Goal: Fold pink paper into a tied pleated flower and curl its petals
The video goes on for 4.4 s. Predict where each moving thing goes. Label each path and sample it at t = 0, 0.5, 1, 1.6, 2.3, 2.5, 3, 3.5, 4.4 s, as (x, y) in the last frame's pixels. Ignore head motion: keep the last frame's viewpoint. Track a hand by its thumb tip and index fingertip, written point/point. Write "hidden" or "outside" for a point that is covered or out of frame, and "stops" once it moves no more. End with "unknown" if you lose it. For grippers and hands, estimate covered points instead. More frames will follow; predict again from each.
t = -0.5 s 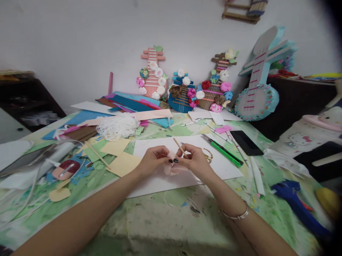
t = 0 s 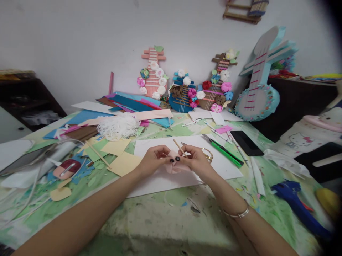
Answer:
pink paper flower: (175, 164) (173, 163) (174, 163) (175, 165) (175, 163) (174, 166) (169, 167) (170, 165) (164, 164)
thin wooden stick: (189, 161) (190, 161) (191, 162) (191, 161) (191, 161) (189, 162) (212, 147) (188, 143) (185, 143)
left hand: (175, 160)/(171, 158) (174, 160)/(169, 156) (174, 160)/(169, 157) (175, 161)/(169, 157) (174, 159)/(169, 155) (174, 159)/(170, 154) (173, 153)/(169, 154) (170, 153)/(173, 149) (164, 146)/(165, 150)
right hand: (175, 159)/(180, 158) (175, 160)/(179, 155) (174, 162)/(178, 158) (176, 159)/(181, 157) (177, 157)/(181, 157) (174, 159)/(178, 159) (220, 129)/(212, 134) (199, 136)/(198, 139) (196, 138)/(194, 140)

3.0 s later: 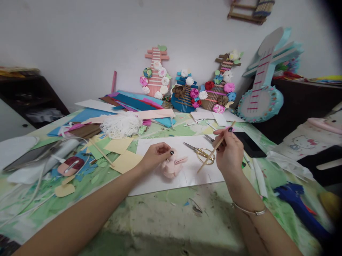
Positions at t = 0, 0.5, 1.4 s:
thin wooden stick: (215, 148) (191, 143) (189, 143)
left hand: (176, 153)/(172, 153) (173, 152)/(175, 149) (167, 145)/(168, 149)
right hand: (224, 130)/(215, 135) (203, 137)/(201, 140) (200, 139)/(197, 140)

